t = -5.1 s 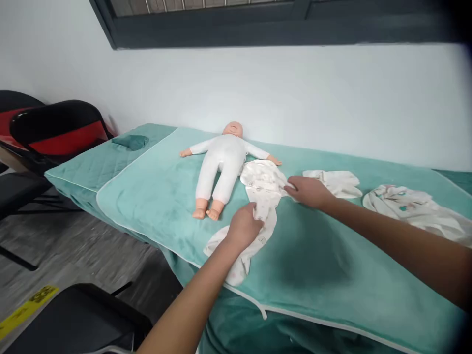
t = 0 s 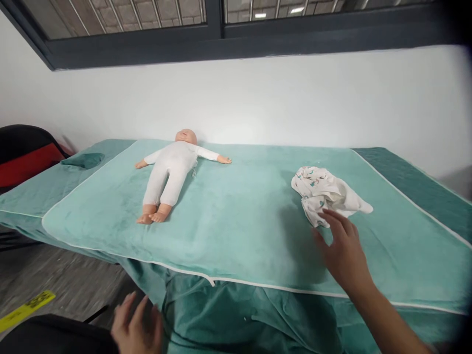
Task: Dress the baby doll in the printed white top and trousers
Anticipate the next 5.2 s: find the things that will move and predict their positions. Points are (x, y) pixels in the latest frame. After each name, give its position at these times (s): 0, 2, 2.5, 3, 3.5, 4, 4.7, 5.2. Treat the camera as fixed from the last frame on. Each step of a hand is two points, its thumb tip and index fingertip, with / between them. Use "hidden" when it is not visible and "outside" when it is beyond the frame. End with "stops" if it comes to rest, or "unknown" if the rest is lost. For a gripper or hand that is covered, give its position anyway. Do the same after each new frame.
printed white baby top: (336, 202) (271, 214) (265, 215) (272, 207) (255, 224) (227, 238) (243, 212) (234, 216)
printed white baby trousers: (310, 182) (238, 186) (255, 171) (306, 191) (375, 219) stops
left hand: (159, 304)/(154, 289) (226, 193)/(241, 191) (235, 190)/(244, 188) (244, 197)/(240, 194) (225, 231)/(226, 228) (209, 230)/(196, 200) (182, 203)/(199, 185) (179, 206)/(189, 193)
right hand: (314, 237)/(313, 222) (261, 201)/(260, 200) (262, 154)/(261, 161) unknown

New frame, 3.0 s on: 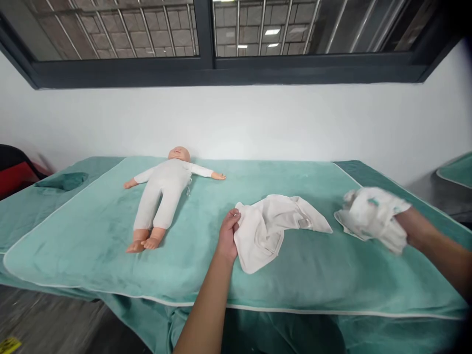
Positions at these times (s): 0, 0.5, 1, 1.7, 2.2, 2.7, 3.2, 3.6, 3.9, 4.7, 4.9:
printed white baby top: (271, 224) (257, 245) (233, 264) (249, 236) (239, 240) (253, 231) (252, 226) (248, 215) (244, 211) (251, 210) (251, 208)
printed white baby trousers: (301, 206) (364, 228) stops
left hand: (243, 215)/(239, 212) (229, 255)/(229, 251) (214, 257)/(198, 225) (189, 233)/(207, 214) (183, 234)/(193, 220) (174, 217)/(180, 208) (238, 207)/(240, 202) (232, 194)/(229, 183) (229, 189)/(226, 184) (242, 208)/(239, 200) (241, 208)/(239, 200)

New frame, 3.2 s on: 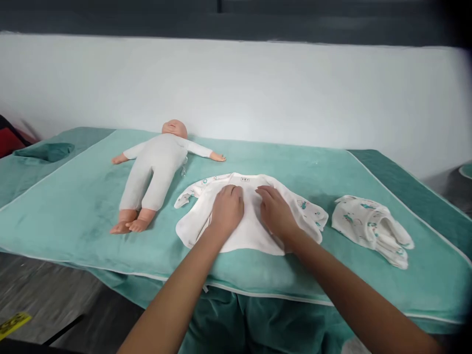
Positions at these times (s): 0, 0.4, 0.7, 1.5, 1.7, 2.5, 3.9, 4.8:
printed white baby top: (249, 214) (245, 202) (242, 197) (249, 196) stops
left hand: (235, 193)/(238, 187) (230, 178)/(227, 165) (226, 173)/(224, 166) (239, 195)/(237, 185) (238, 194)/(237, 186) (238, 192)/(238, 185) (195, 184)/(190, 176) (187, 188)/(186, 176)
right hand: (266, 197)/(258, 188) (259, 183)/(257, 169) (257, 177)/(254, 171) (261, 178)/(255, 171) (272, 180)/(267, 176) (324, 171)/(322, 167) (221, 182)/(222, 172) (219, 179)/(219, 172)

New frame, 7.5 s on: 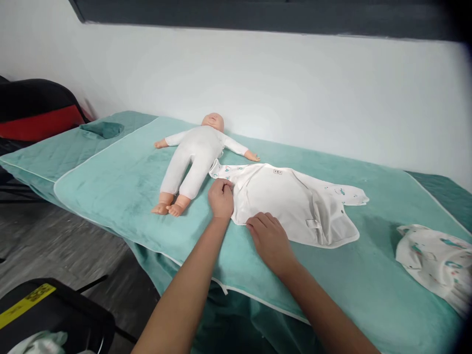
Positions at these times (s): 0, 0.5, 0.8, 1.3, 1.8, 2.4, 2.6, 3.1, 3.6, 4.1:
baby doll: (198, 150) (198, 150) (198, 155) (214, 150) (290, 192) (289, 199) (289, 198) (301, 196) (295, 191) (293, 197)
printed white baby top: (284, 204) (277, 200) (277, 200) (277, 200) (277, 200) (240, 198) (251, 210) (255, 205) stops
left hand: (225, 188)/(232, 187) (195, 170)/(194, 159) (189, 157)/(183, 151) (200, 145)/(201, 137) (290, 194)/(273, 174) (264, 183)/(267, 180) (249, 180)/(247, 177) (227, 171)/(230, 175) (249, 183)/(252, 183) (250, 178)/(248, 174)
right hand: (249, 226)/(247, 229) (219, 169)/(223, 156) (214, 131)/(224, 133) (219, 110)/(232, 107) (291, 150)/(299, 148) (245, 172)/(245, 167) (242, 170)/(247, 170) (256, 170)/(258, 170) (257, 174)/(257, 174) (319, 171)/(316, 172)

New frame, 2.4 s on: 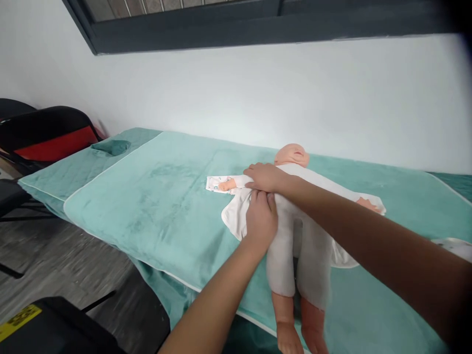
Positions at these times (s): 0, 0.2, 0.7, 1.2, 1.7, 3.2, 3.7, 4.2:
baby doll: (297, 211) (298, 209) (310, 209) (304, 202) (301, 208) (290, 202) (281, 197) (270, 199)
printed white baby top: (243, 211) (256, 224) (260, 219) (258, 222) (259, 220) (319, 221) (311, 222) (335, 211)
left hand: (268, 195)/(272, 192) (253, 192)/(251, 188) (230, 183)/(233, 186) (253, 194)/(256, 195) (254, 190)/(252, 185) (325, 187)/(328, 176) (314, 173)/(326, 174) (308, 183)/(314, 171)
right hand: (248, 183)/(249, 178) (246, 181)/(251, 180) (259, 182)/(262, 180) (261, 184)/(261, 185) (329, 180)/(326, 180) (381, 185)/(384, 184) (330, 181)/(332, 191) (388, 167)/(356, 171)

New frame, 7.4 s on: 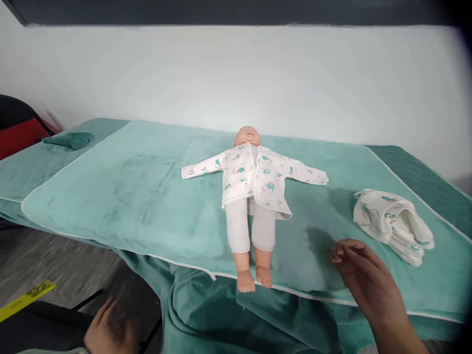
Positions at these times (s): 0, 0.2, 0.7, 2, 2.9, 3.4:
printed white baby trousers: (391, 222) (391, 222) (378, 204) hidden (276, 234) (277, 261)
left hand: (132, 310)/(130, 293) (184, 283)/(180, 271) (235, 284)/(227, 264) (265, 238)/(257, 213) (198, 227)/(197, 225) (238, 259)/(239, 272)
right hand: (346, 249)/(343, 247) (342, 248)/(349, 234) (360, 213)/(371, 213) unknown

